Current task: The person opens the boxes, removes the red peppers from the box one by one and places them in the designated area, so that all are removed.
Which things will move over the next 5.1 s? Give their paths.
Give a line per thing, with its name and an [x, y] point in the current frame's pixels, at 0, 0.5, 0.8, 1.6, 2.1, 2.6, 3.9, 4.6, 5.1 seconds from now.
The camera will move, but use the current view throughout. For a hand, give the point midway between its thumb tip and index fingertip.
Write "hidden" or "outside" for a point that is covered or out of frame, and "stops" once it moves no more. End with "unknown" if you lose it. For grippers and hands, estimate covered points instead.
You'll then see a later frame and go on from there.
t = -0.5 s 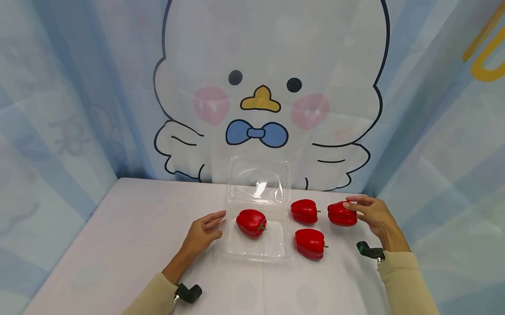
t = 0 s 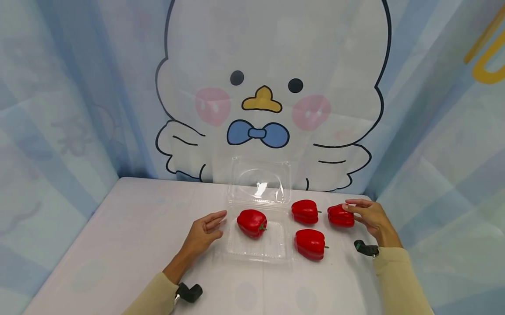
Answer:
red bell pepper: [342, 215] [341, 216] [341, 216] [347, 224] stops
right hand: [343, 202] [344, 203] [345, 202] [341, 189] [320, 190] [291, 200] [253, 218] [254, 218] [260, 216]

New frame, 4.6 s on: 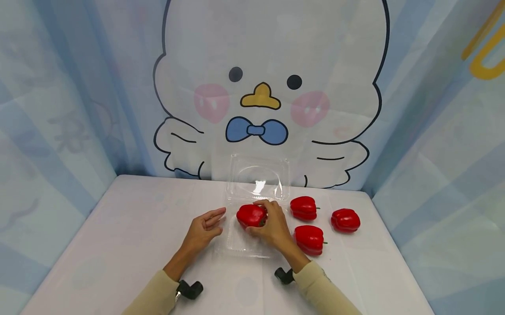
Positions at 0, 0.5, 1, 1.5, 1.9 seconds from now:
red bell pepper: [252, 216] [257, 214] [266, 215] [280, 216] [293, 219]
right hand: [253, 215] [259, 213] [269, 214] [284, 215] [296, 217]

